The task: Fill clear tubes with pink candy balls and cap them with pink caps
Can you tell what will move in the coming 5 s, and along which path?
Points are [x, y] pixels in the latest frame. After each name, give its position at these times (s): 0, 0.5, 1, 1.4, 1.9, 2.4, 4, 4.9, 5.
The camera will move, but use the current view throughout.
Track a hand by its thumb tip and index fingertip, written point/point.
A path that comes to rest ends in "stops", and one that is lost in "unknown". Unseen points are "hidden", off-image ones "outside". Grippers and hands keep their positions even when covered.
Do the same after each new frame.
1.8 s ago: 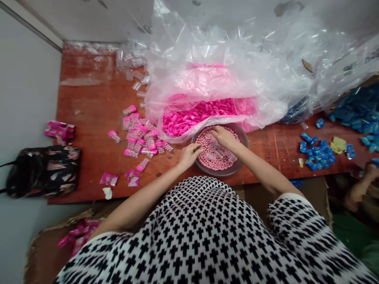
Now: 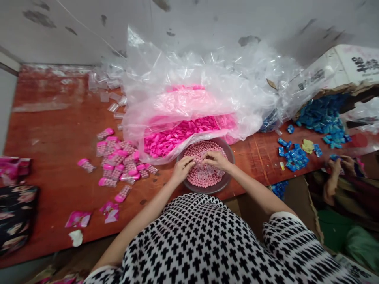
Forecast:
clear plastic tube: [198, 161] [187, 154] [197, 154] [201, 162] [197, 164] [198, 166] [130, 165] hidden hidden
pink cap: hidden hidden [200, 147] [206, 151] [198, 153] [201, 158] [136, 157] stops
clear plastic tube: hidden hidden hidden hidden hidden hidden [208, 159] [197, 154] [191, 160]
left hand: [195, 162]/[196, 159] [190, 154]/[192, 149] [199, 156]/[200, 152] [202, 165]/[203, 160] [201, 167]/[203, 165] [203, 168]/[201, 174] [137, 165]/[135, 159] [183, 167]/[184, 163] [181, 167]/[183, 162]
right hand: [202, 161]/[203, 160] [206, 123]/[205, 120] [205, 151]/[206, 148] [208, 162]/[207, 152] [203, 165]/[201, 160] [204, 169]/[205, 168] [206, 157]/[207, 151] [197, 156]/[197, 157] [194, 161]/[191, 163]

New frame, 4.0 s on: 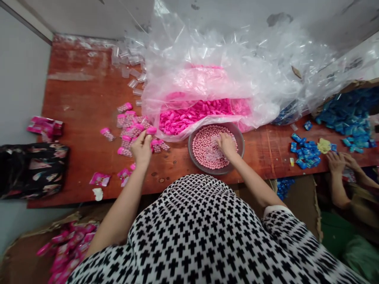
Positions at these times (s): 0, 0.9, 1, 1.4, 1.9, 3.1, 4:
clear plastic tube: [218, 142] [206, 137] [201, 142] [203, 144] [204, 145] [193, 132] [204, 139]
pink cap: hidden hidden hidden hidden hidden [226, 106] [209, 133]
left hand: [153, 136]/[151, 130] [193, 145]/[195, 141] [192, 144]/[194, 141] [201, 145]/[203, 140] [202, 146]/[203, 144] [198, 131]/[199, 129] [204, 140]/[206, 136]
right hand: [216, 140]/[217, 135] [207, 139]/[206, 140] [203, 144]/[201, 145] [205, 149]/[204, 144] [210, 146]/[209, 142] [223, 106]/[223, 108] [209, 139]/[208, 137]

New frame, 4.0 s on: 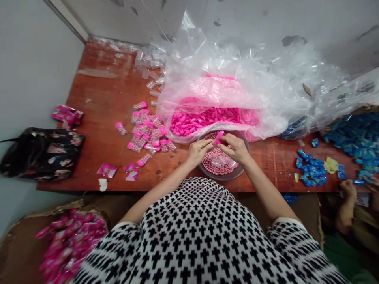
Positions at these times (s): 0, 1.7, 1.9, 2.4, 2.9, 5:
clear plastic tube: [213, 144] hidden [201, 150] [155, 132] hidden hidden
pink cap: [219, 138] [207, 142] [203, 145] [157, 127] hidden hidden
clear plastic tube: hidden hidden hidden [228, 149] [225, 144] [204, 142]
right hand: [218, 144]/[217, 142] [204, 153]/[207, 138] [200, 155]/[202, 142] [225, 145]/[226, 143] [223, 143]/[223, 142] [233, 114]/[233, 115]

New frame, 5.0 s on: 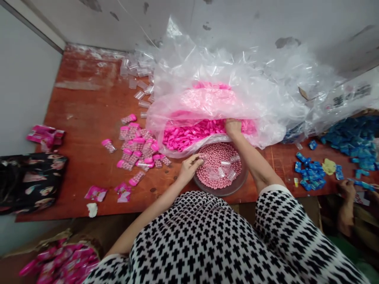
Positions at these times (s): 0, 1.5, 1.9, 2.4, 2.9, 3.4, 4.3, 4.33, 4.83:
clear plastic tube: [200, 159] [209, 161] [212, 159] [224, 157] [224, 167] [222, 174] [220, 170] stops
pink cap: hidden [224, 155] [238, 161] [248, 158] [245, 161] [240, 173] [223, 163] [222, 163] [223, 168]
left hand: [202, 160]/[204, 155] [209, 160]/[210, 154] [213, 159]/[214, 162] [226, 158]/[228, 154] [227, 172]/[229, 162] [224, 179]/[225, 166] [223, 173]/[225, 167] [223, 173]/[225, 168] [222, 175]/[222, 175]
right hand: [230, 124]/[229, 124] [224, 164]/[223, 158] [237, 167]/[236, 162] [246, 165]/[245, 160] [245, 169]/[242, 159] [238, 182]/[234, 170] [228, 173]/[223, 162] [228, 173]/[223, 162] [222, 176]/[216, 159]

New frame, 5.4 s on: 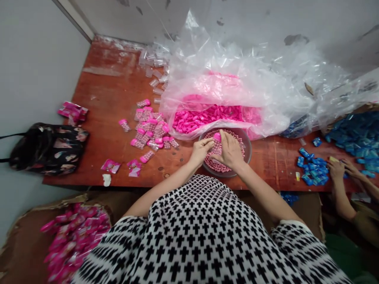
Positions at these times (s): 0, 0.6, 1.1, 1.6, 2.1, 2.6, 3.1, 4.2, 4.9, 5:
clear plastic tube: hidden hidden [219, 154] [222, 150] [211, 149] [217, 146] [218, 147] [212, 129] [214, 141] [214, 143]
pink cap: hidden hidden hidden hidden hidden hidden hidden [220, 126] [218, 139] [218, 141]
left hand: [216, 142]/[215, 139] [195, 131]/[195, 129] [196, 142]/[196, 137] [219, 150]/[221, 149] [202, 146]/[204, 142] [215, 148]/[217, 143] [215, 148]/[217, 145] [214, 129]/[215, 127] [214, 142]/[216, 138] [214, 144]/[217, 140]
right hand: [211, 152]/[219, 130] [215, 144]/[220, 127] [219, 155]/[219, 152] [223, 150]/[222, 148] [212, 152]/[210, 152] [219, 150]/[217, 142] [221, 152]/[218, 149] [220, 129]/[219, 125] [218, 143]/[218, 139] [218, 145]/[219, 144]

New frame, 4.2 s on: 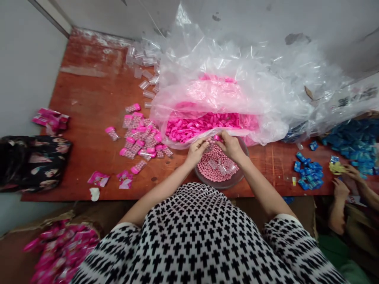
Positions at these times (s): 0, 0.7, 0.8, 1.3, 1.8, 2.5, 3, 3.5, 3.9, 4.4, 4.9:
clear plastic tube: [209, 141] [211, 156] [210, 158] [206, 155] [209, 161] [152, 139] hidden hidden hidden hidden hidden
pink cap: [217, 138] [215, 155] [215, 157] [216, 153] [214, 160] [155, 136] hidden hidden hidden hidden hidden
clear plastic tube: hidden hidden hidden hidden hidden [213, 164] [213, 162] [211, 156] [208, 162] [215, 160] [213, 158]
left hand: [211, 143]/[212, 139] [211, 157]/[213, 152] [211, 159]/[214, 155] [208, 156]/[209, 149] [211, 161]/[214, 157] [160, 137]/[157, 129] [211, 164]/[212, 161] [195, 155]/[197, 153] [205, 162]/[206, 155] [214, 163]/[216, 157] [211, 160]/[213, 156]
right hand: [217, 141]/[217, 137] [215, 160]/[215, 155] [215, 163]/[217, 159] [223, 162]/[221, 151] [216, 159]/[214, 159] [213, 167]/[214, 163] [215, 165]/[217, 160] [213, 158]/[213, 161] [209, 165]/[210, 161] [217, 165]/[213, 158] [214, 164]/[214, 163]

